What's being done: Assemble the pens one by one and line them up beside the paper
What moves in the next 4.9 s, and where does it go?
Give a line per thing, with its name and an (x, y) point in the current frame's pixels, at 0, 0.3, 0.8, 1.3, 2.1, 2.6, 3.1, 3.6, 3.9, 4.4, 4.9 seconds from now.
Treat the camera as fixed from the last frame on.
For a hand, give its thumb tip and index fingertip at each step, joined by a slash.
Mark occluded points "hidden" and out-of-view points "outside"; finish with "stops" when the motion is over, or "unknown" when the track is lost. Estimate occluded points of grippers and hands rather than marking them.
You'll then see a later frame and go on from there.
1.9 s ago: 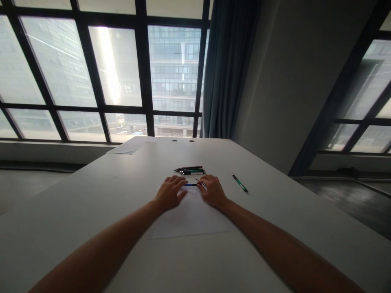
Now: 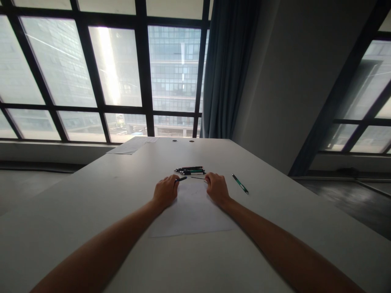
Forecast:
blue pen with black grip: (179, 180) (181, 182) (183, 181) (183, 184) (185, 186) (185, 185) (184, 181) (184, 184) (185, 185) (186, 187) (188, 188)
small silver pen tip: hidden hidden hidden hidden hidden hidden (209, 177) (198, 180) (196, 182) (195, 185) (196, 186)
left hand: (177, 183)/(179, 181) (180, 184)/(181, 183) (181, 183)/(182, 181) (181, 186)/(183, 184) (182, 188)/(184, 186) (183, 187)/(184, 185) (183, 184)/(185, 180) (183, 186)/(184, 183) (184, 187)/(185, 185) (184, 189)/(186, 187) (186, 190)/(188, 187)
right hand: (208, 179)/(205, 182) (206, 179)/(203, 182) (208, 182)/(207, 183) (202, 180)/(201, 183) (200, 182)/(198, 185) (196, 182)/(196, 178) (211, 180)/(208, 178) (200, 179)/(198, 179) (199, 183)/(196, 183) (197, 185)/(195, 186) (196, 185)/(197, 189)

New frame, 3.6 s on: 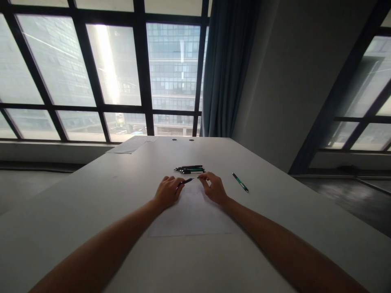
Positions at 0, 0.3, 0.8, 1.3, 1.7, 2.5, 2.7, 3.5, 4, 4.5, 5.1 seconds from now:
blue pen with black grip: (184, 182) (185, 184) (186, 186) (188, 186) (187, 185) (188, 186) (188, 186) (190, 185) (189, 185) (203, 187) (202, 188)
left hand: (183, 184)/(184, 182) (184, 186)/(185, 184) (184, 187)/(187, 185) (186, 188)/(188, 186) (186, 188)/(187, 185) (186, 188)/(188, 185) (186, 188)/(188, 185) (187, 188)/(187, 183) (188, 189)/(186, 183) (182, 184)/(179, 190) (182, 185)/(179, 190)
right hand: (200, 178)/(198, 178) (199, 181)/(196, 181) (197, 184)/(195, 184) (197, 183)/(197, 188) (196, 185)/(196, 185) (195, 185)/(196, 185) (196, 184)/(197, 186) (200, 181)/(199, 186) (199, 187)/(189, 184) (190, 196)/(200, 194) (189, 200)/(198, 193)

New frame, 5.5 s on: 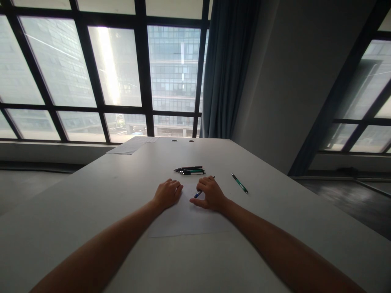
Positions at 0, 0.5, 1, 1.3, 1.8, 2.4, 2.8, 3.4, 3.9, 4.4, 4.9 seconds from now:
blue pen with black grip: (202, 189) (204, 193) (212, 185) (210, 184) (212, 185) (194, 187) (194, 187) (246, 177) (243, 183) stops
left hand: (182, 186)/(179, 191) (182, 186)/(179, 191) (182, 187)/(179, 192) (181, 187)/(179, 191) (182, 187)/(180, 191) (192, 204)/(196, 192) (191, 204)/(197, 192) (181, 186)/(179, 193) (182, 191)/(184, 193) stops
right hand: (189, 199)/(199, 195) (193, 188)/(201, 192) (195, 184)/(197, 186) (198, 191)/(200, 192) (196, 184)/(198, 187) (198, 182)/(197, 173) (196, 180)/(198, 173) (245, 177)/(244, 175) (243, 178)/(241, 175) (207, 172)/(204, 169) (202, 172)/(199, 171)

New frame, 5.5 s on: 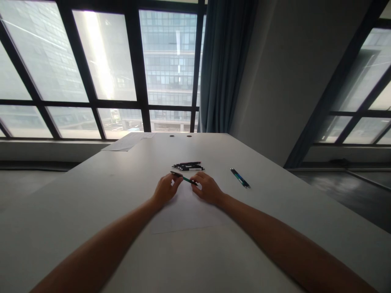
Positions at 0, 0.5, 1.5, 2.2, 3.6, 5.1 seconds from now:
left hand: (181, 178)/(182, 177) (185, 183)/(185, 179) (179, 176)/(179, 178) (185, 184)/(187, 183) (186, 186)/(184, 184) (184, 188)/(184, 185)
right hand: (193, 185)/(190, 183) (195, 181)/(192, 176) (200, 173)/(203, 184) (199, 182)/(196, 180) (192, 182)/(192, 187) (189, 188)/(189, 188)

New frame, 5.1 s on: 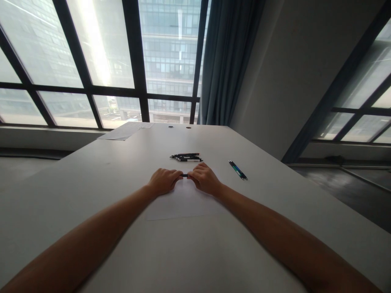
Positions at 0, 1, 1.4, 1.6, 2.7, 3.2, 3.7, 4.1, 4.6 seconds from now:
small silver pen tip: hidden (190, 174) (188, 174) (189, 174) (194, 170) (193, 169) (208, 164) stops
right hand: (186, 177)/(187, 178) (188, 175)/(190, 177) (188, 175)/(189, 176) (189, 176)/(189, 175) (198, 172)/(191, 172) (195, 171)/(191, 169) (210, 166)/(207, 164) (209, 167)/(206, 163) (192, 170)/(191, 171)

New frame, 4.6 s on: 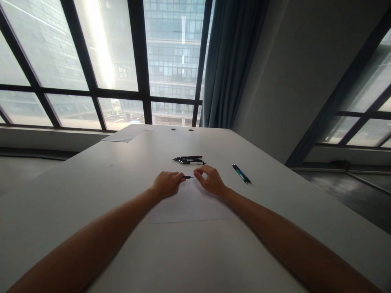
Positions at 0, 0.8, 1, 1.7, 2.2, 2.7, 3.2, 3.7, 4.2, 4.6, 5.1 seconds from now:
green pen with black grip: (186, 177) (168, 172) (160, 172) (157, 172) (158, 174) (158, 174) (157, 174) (158, 175) (159, 172) (158, 173) (156, 176)
right hand: (195, 173)/(194, 173) (194, 178)/(192, 179) (193, 180)/(192, 180) (196, 177)/(195, 177) (191, 179)/(191, 180) (191, 177)/(192, 180) (200, 173)/(200, 174) (208, 170)/(210, 172) (191, 180)/(189, 179) (191, 180)/(190, 181) (201, 169)/(200, 174)

